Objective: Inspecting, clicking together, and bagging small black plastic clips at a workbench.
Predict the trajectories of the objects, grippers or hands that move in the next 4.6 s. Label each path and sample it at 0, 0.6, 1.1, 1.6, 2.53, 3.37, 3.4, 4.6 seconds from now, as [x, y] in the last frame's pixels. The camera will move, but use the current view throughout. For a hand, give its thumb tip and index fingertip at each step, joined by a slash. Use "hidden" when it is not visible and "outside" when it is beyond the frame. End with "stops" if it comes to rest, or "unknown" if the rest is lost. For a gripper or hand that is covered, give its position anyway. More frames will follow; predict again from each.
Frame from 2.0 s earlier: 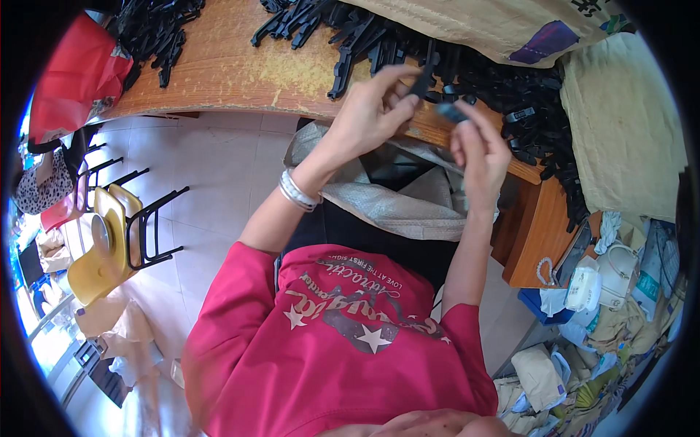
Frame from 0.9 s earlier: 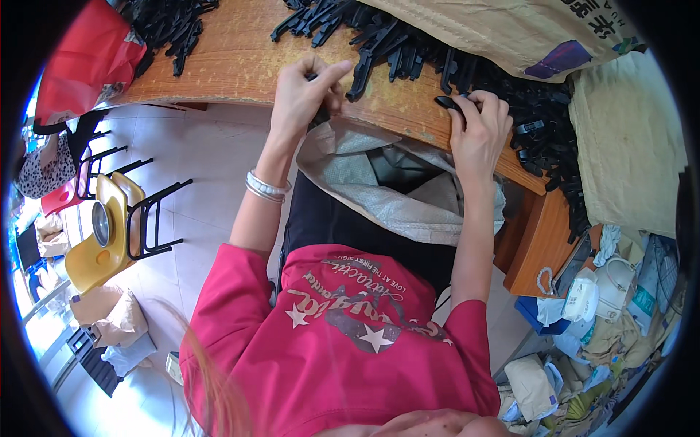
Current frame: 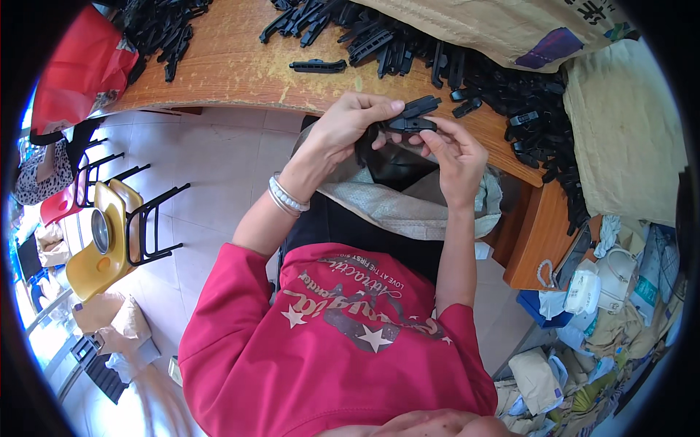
long black plastic clip body: [413, 109] [420, 134] hidden hidden hidden hidden hidden hidden
short black plastic clip lever: [412, 126] [425, 140] hidden hidden hidden hidden hidden hidden
long black plastic clip body: [318, 66] [318, 66] [318, 66] [309, 67] [431, 128] hidden hidden hidden
short black plastic clip lever: [467, 107] [467, 107] [466, 109] [481, 117] [433, 140] hidden hidden hidden
long black plastic clip body: hidden hidden hidden hidden hidden [412, 106] [410, 105] [438, 121]
short black plastic clip lever: hidden hidden hidden [465, 96] [465, 96] [463, 100] [463, 99] [444, 129]
left hand: [402, 108]/[411, 113] [411, 150]/[421, 128] [404, 147]/[403, 138] [313, 79]/[299, 70] [426, 151]/[435, 122] [431, 92]/[422, 99] [431, 76]/[417, 93] [432, 138]/[438, 117]
right hand: [424, 132]/[424, 117] [427, 149]/[439, 126] [473, 120]/[474, 107] [470, 124]/[488, 108] [436, 151]/[445, 131] [464, 119]/[463, 102] [472, 112]/[472, 94] [443, 139]/[452, 111]

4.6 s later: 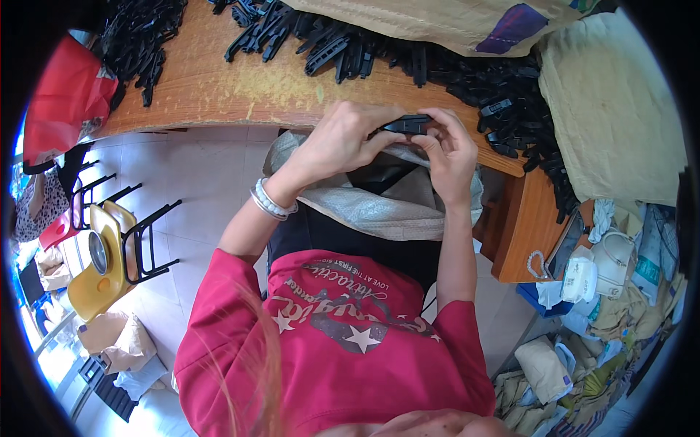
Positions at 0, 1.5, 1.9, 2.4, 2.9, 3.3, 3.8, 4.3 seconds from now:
long black plastic clip body: hidden [429, 114] [422, 111] [418, 138] [422, 135] [415, 137] hidden hidden
short black plastic clip lever: hidden [426, 136] [431, 132] [432, 151] [423, 146] [419, 142] hidden hidden
long black plastic clip body: hidden hidden hidden hidden hidden hidden [401, 85] [386, 89]
short black plastic clip lever: hidden hidden hidden hidden hidden [463, 105] [457, 103] [448, 113]
left hand: [399, 138]/[404, 117] [423, 105]/[422, 107] [416, 120]/[407, 111] [410, 158]/[426, 124] [409, 154]/[425, 128] [409, 153]/[427, 123] [404, 61]/[422, 67] [377, 72]/[400, 71]
right hand: [413, 138]/[420, 108] [437, 140]/[437, 120] [439, 137]/[440, 120] [438, 157]/[441, 141] [424, 153]/[441, 126] [423, 144]/[436, 129] [459, 110]/[465, 98] [446, 112]/[455, 104]

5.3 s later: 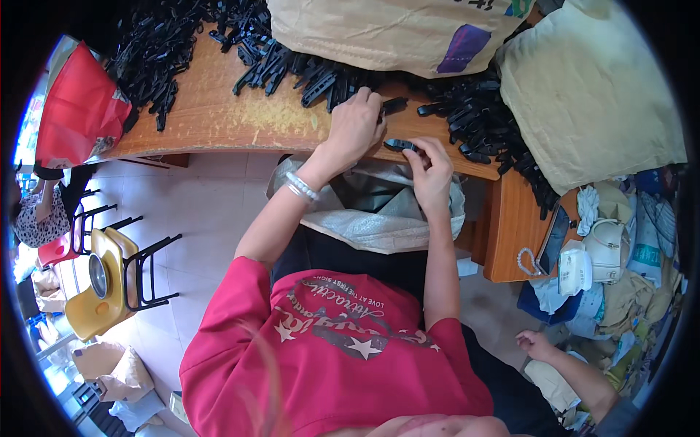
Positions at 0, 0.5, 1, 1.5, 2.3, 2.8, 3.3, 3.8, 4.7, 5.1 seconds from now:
long black plastic clip body: [390, 106] [397, 138] [404, 149] hidden hidden hidden hidden hidden hidden hidden
short black plastic clip lever: [400, 144] [401, 150] [412, 155] hidden hidden hidden hidden hidden hidden hidden
long black plastic clip body: hidden hidden hidden hidden [350, 104] [327, 101] [385, 148] [379, 148] hidden hidden
short black plastic clip lever: [431, 109] [431, 109] [431, 109] [430, 111] [405, 120] [390, 142] [384, 156] [399, 150] hidden hidden
long black plastic clip body: hidden hidden hidden hidden hidden hidden hidden hidden [395, 101] [391, 131]
short black plastic clip lever: hidden hidden hidden hidden hidden [420, 112] [420, 112] [420, 112] [425, 129] [420, 147]
left hand: [382, 116]/[373, 109] [385, 145]/[389, 139] [400, 163]/[407, 143] [385, 206]/[381, 192] [359, 123]/[360, 107] [331, 108]/[327, 101] [385, 172]/[385, 145] [398, 151]/[396, 148] [382, 102]/[388, 95] [398, 140]/[394, 125]
right hand: [408, 152]/[412, 143] [407, 156]/[408, 146] [415, 163]/[425, 139] [437, 132]/[432, 114] [409, 128]/[412, 115] [400, 149]/[401, 135] [392, 169]/[395, 147] [414, 156]/[415, 146] [413, 133]/[417, 122] [427, 152]/[425, 137]

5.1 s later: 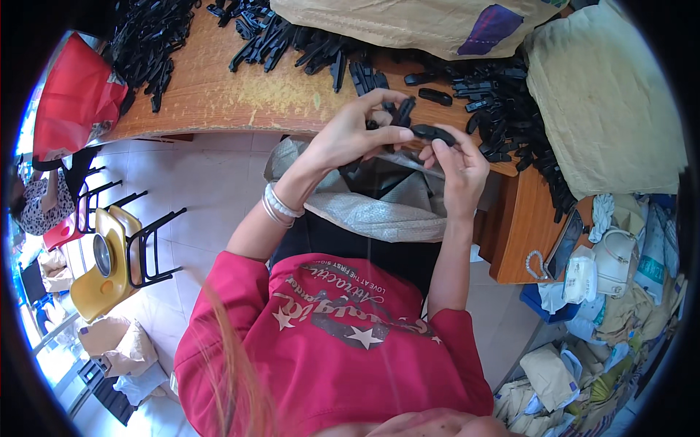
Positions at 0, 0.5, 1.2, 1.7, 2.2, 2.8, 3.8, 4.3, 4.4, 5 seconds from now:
long black plastic clip body: [401, 114] [406, 135] hidden hidden hidden hidden hidden hidden hidden hidden
short black plastic clip lever: [433, 134] [407, 147] hidden hidden hidden hidden hidden hidden hidden hidden
long black plastic clip body: hidden [384, 94] [387, 101] [401, 122] [406, 129] hidden hidden hidden hidden hidden
short black plastic clip lever: [435, 96] [435, 96] [430, 95] [425, 130] [408, 139] hidden hidden hidden hidden hidden
long black plastic clip body: hidden hidden hidden [351, 79] [351, 79] [379, 102] [359, 90] [380, 123] [390, 131] [401, 146]
short black plastic clip lever: hidden hidden hidden hidden hidden [491, 154] [453, 133] [399, 164] [391, 159] [415, 157]
left hand: [408, 126]/[405, 106] [402, 161]/[403, 138] [391, 107]/[389, 95] [410, 118]/[402, 118] [403, 154]/[411, 129] [416, 78]/[395, 96] [349, 95]/[359, 77] [394, 126]/[387, 107] [403, 133]/[394, 126] [406, 156]/[410, 143]
right hand: [441, 140]/[439, 122] [418, 155]/[424, 135] [435, 103]/[439, 94] [438, 130]/[431, 114] [420, 149]/[426, 129] [494, 160]/[501, 147] [451, 139]/[457, 123] [406, 171]/[401, 150] [399, 169]/[395, 151] [413, 167]/[415, 150]

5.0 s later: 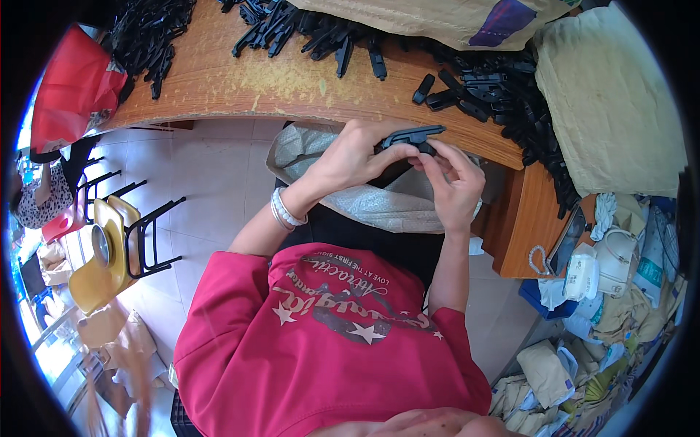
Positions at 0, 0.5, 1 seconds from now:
long black plastic clip body: [410, 134] [407, 133] [394, 146]
short black plastic clip lever: [422, 146] [422, 146] [407, 152]
left hand: [414, 145]/[418, 132] [413, 150]/[414, 135] [405, 165]/[412, 140]

